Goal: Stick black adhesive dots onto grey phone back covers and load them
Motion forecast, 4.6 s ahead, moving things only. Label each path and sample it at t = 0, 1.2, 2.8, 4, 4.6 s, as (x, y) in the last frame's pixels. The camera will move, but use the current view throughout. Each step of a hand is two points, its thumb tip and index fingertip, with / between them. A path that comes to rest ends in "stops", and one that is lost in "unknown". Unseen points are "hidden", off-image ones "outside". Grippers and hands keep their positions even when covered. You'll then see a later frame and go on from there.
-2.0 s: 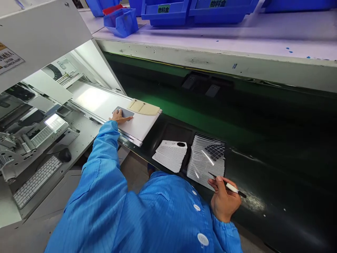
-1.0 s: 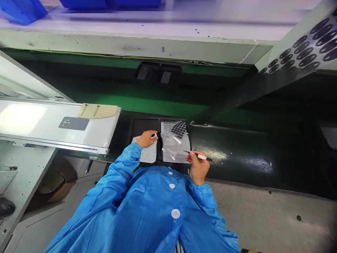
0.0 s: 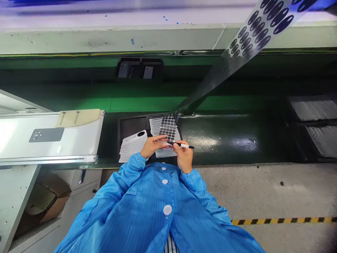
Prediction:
grey phone back cover: (134, 138) (134, 138) hidden (154, 153) (154, 153)
black and white tweezers: (182, 145) (184, 146) (189, 149) (179, 146) (180, 147)
right hand: (174, 144)/(176, 142) (175, 145)/(178, 143) (183, 147)/(182, 147) (171, 146)/(172, 147) (171, 146)/(172, 146)

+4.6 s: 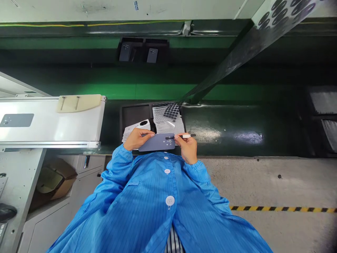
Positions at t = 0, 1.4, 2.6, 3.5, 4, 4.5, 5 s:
grey phone back cover: (157, 142) (157, 142) (155, 144) (47, 121) (46, 120) stops
left hand: (154, 134)/(155, 135) (154, 134)/(155, 135) (154, 137)/(155, 138) (52, 119)/(55, 120) unknown

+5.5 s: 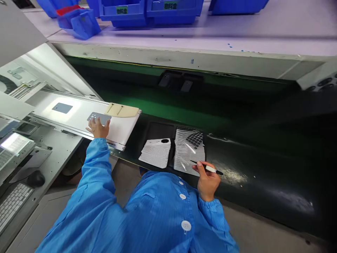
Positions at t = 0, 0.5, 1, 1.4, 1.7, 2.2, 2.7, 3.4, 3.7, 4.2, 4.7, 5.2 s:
grey phone back cover: (158, 143) (158, 143) (158, 143) (158, 143) (158, 143) (158, 143) (158, 143) (158, 143) (158, 143) (158, 143) (159, 143) (170, 158)
black and white tweezers: (209, 168) (209, 170) (212, 170) (216, 170) (315, 207) (232, 180) (217, 175) (217, 174) (217, 174) (223, 176) (216, 171) (207, 164)
clear strip of black adhesive dots: (195, 139) (195, 139) (194, 139) (201, 144) (215, 150) (219, 154) (220, 152) (208, 148) (210, 149) (204, 146) (205, 142) (205, 142)
left hand: (111, 120)/(103, 117) (160, 145)/(160, 137) (189, 144)/(187, 131) (195, 152)/(188, 134) (198, 164)/(197, 157) (200, 165)/(198, 155) (203, 167)/(199, 157) (197, 162)/(194, 159) (197, 163)/(194, 160) (184, 161)/(184, 144) (159, 146)/(159, 142) (170, 151)/(169, 151)
right hand: (198, 161)/(200, 163) (200, 164)/(201, 165) (204, 164)/(205, 165) (213, 166)/(210, 166) (297, 192)/(292, 191) (230, 176)/(223, 173) (213, 173)/(210, 171) (210, 169)/(210, 167) (209, 168)/(209, 167) (215, 169)/(215, 169) (208, 167)/(209, 166) (199, 162)/(200, 161)

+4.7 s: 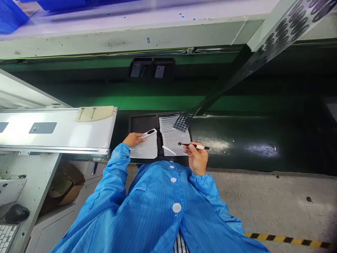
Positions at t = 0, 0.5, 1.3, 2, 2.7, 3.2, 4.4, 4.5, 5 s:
grey phone back cover: (144, 136) (155, 147) (160, 151) stops
black and white tweezers: (197, 146) (188, 142) (187, 145) stops
left hand: (145, 139)/(145, 135) (153, 140)/(153, 141) (159, 144)/(161, 145) stops
right hand: (190, 145)/(191, 144) (180, 142)/(182, 141) (178, 144)/(181, 144) stops

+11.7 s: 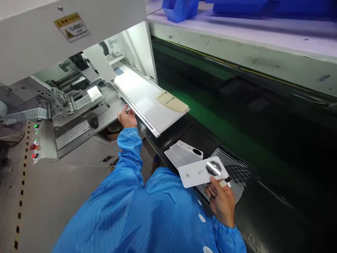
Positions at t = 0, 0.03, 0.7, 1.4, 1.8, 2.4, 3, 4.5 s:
grey phone back cover: (203, 171) (202, 171) (195, 169) (199, 167) (200, 168) (199, 168) (200, 163) (183, 158)
black and white tweezers: (223, 183) (223, 182) (221, 175) (215, 177) (208, 175) (209, 176) (219, 179) (209, 185)
left hand: (127, 106)/(121, 104) (123, 106)/(117, 104) (202, 156)/(201, 158) (203, 154)/(202, 157) (204, 156)/(202, 160) (203, 155)/(199, 161) (199, 151)/(198, 152) (192, 148)/(197, 152)
right hand: (211, 176)/(217, 189) (210, 176)/(216, 189) (208, 170)/(208, 175) (210, 170)/(209, 165) (204, 166)/(203, 158) (207, 168)/(203, 163) (212, 170)/(208, 169) (197, 176)/(196, 176)

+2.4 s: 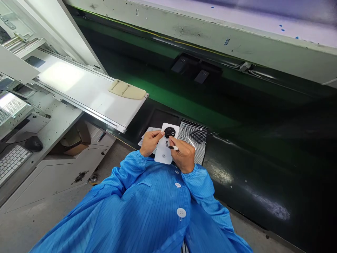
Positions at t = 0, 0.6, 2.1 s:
grey phone back cover: (166, 144) (166, 140) (153, 141)
black and white tweezers: (175, 148) (183, 146) (176, 155)
left hand: (166, 132)/(166, 138) (162, 129)/(163, 131) (158, 130)/(163, 131)
right hand: (172, 142)/(168, 138) (176, 141)/(174, 142) (165, 152)/(165, 153)

